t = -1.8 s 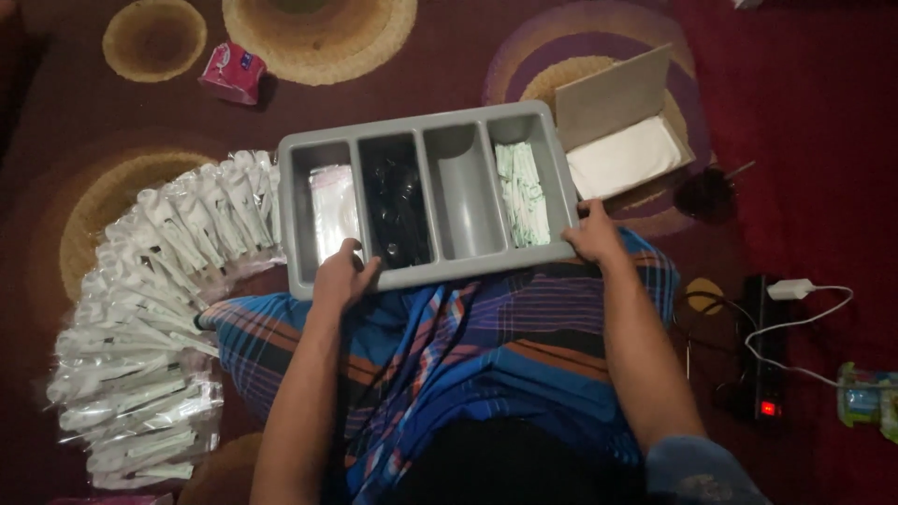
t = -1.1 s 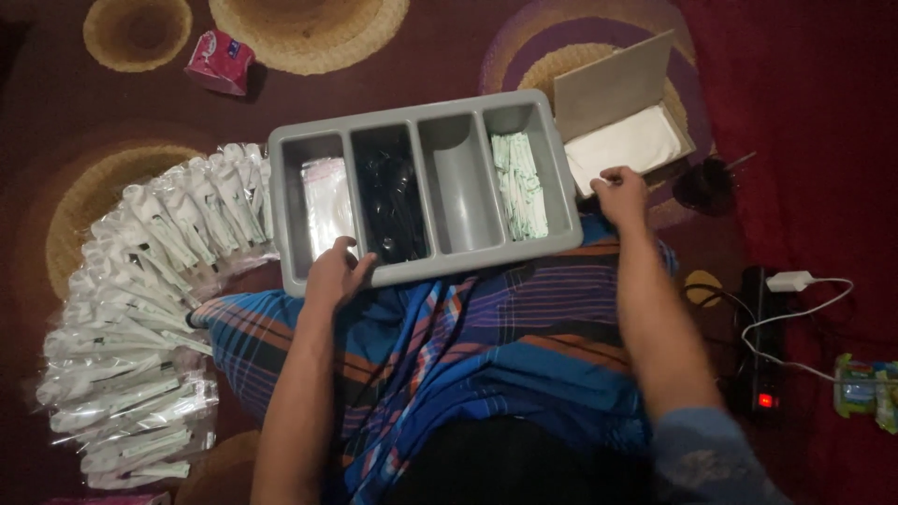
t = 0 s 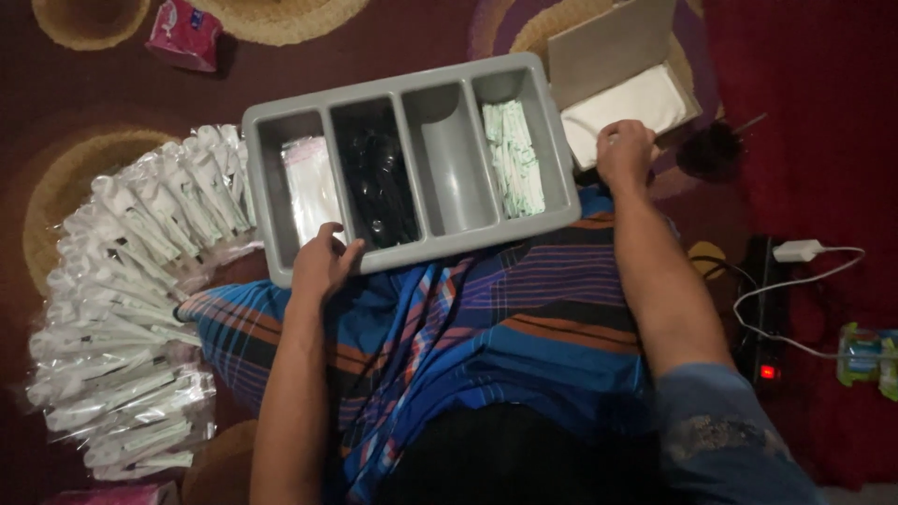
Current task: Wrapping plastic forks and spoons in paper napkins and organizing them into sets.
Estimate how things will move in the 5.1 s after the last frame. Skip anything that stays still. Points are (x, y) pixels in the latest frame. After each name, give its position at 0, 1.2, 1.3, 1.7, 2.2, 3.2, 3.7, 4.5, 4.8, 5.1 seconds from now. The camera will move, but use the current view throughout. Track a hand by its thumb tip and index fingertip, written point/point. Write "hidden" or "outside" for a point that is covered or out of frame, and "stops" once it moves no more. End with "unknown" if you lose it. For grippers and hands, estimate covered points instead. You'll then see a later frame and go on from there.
white paper napkin: (624, 108) (624, 108) (624, 108) (624, 108) (624, 108) (624, 108) (619, 118) (444, 239) (433, 263) (429, 249)
left hand: (360, 241)/(337, 230) (357, 239)/(337, 230) (357, 240)/(337, 230) (359, 240)/(337, 230) (358, 239)/(336, 229) (356, 239)/(336, 230) (355, 239)/(334, 230) (399, 237)/(443, 247) (430, 258)/(431, 243) (419, 254)/(414, 230)
right hand: (604, 133)/(607, 136) (570, 164)/(574, 157) (569, 165)/(575, 158) (610, 145)/(621, 133) (581, 148)/(590, 142) (580, 161)/(581, 156) (597, 142)/(599, 140) (447, 296)/(448, 294) (451, 304)/(454, 299) (514, 196)/(510, 196)

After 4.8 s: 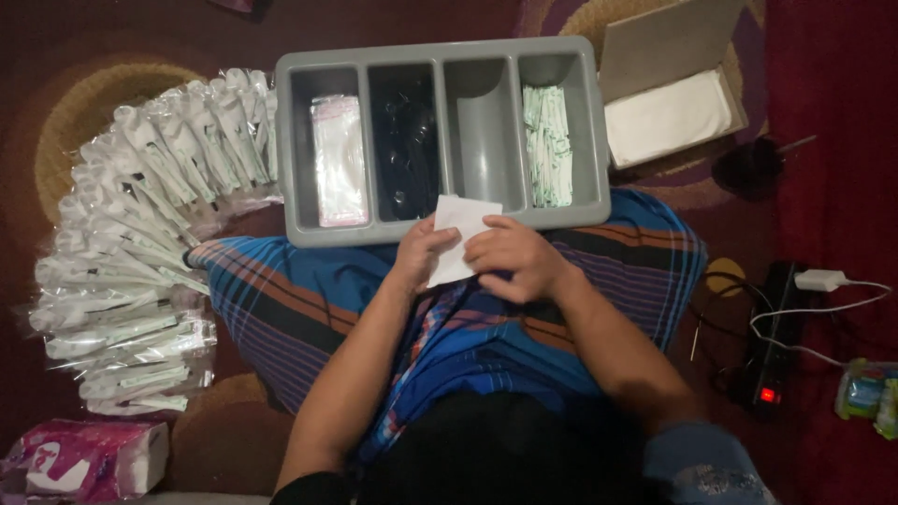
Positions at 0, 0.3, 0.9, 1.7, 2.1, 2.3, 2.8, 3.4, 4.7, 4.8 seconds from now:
white paper napkin: (459, 236) (454, 222) (488, 231) (509, 206) (512, 204) (517, 197) (541, 183) (550, 167) (544, 170) (542, 174)
left hand: (454, 232)/(456, 216) (444, 226)/(440, 201) (481, 243)/(481, 226) (479, 244)/(480, 227) (487, 232)/(476, 217) (490, 237)/(480, 222) (450, 206)/(448, 203) (422, 185)/(407, 173) (510, 228)/(482, 182) (520, 224)/(490, 169)
right hand: (476, 278)/(479, 273) (548, 177)/(544, 176) (514, 197)/(490, 200) (548, 180)/(525, 159) (548, 183)/(527, 156) (569, 170)/(537, 148) (599, 157)/(560, 134) (609, 150)/(569, 130) (537, 184)/(543, 148) (536, 187)/(539, 151)

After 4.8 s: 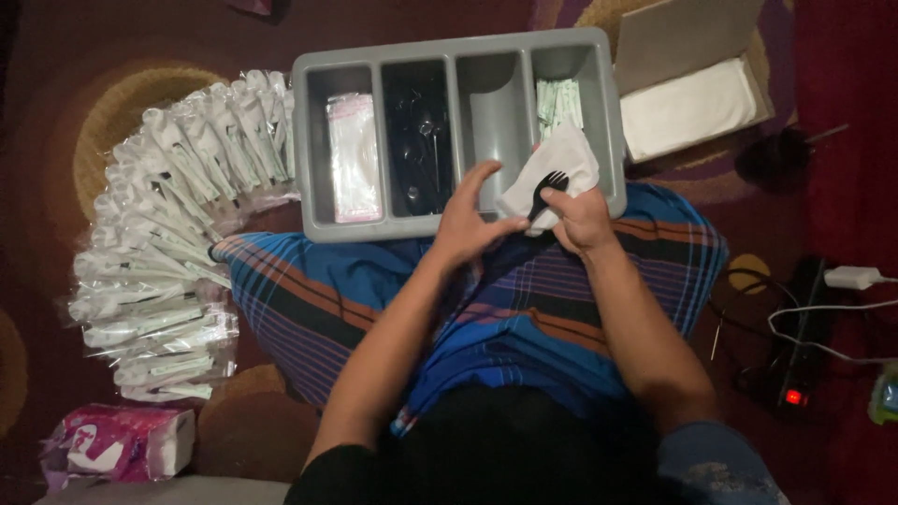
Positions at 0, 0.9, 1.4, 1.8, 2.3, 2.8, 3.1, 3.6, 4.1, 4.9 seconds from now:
white paper napkin: (551, 174) (547, 174) (545, 184) (547, 179) (544, 183) (548, 184) (544, 189) (515, 185) (499, 174) (521, 189)
black plastic fork: (542, 199) (533, 209) (533, 210) (534, 214) (529, 214) (528, 216) (528, 212) (506, 224) (496, 220) (509, 230)
left hand: (528, 226)/(499, 169) (526, 246)/(514, 225) (522, 241)/(513, 231) (516, 218)/(512, 206) (524, 233)/(520, 226) (521, 236)/(517, 226) (520, 235)/(517, 226) (508, 219)/(503, 211) (499, 205)/(492, 208) (514, 220)/(513, 213)
right hand: (545, 187)/(549, 151) (537, 196)/(544, 158) (543, 190)/(551, 153) (544, 193)/(552, 156) (537, 192)/(545, 155) (549, 185)/(552, 158) (559, 172)/(552, 153) (523, 206)/(514, 187) (542, 197)/(543, 195) (528, 196)/(524, 185)

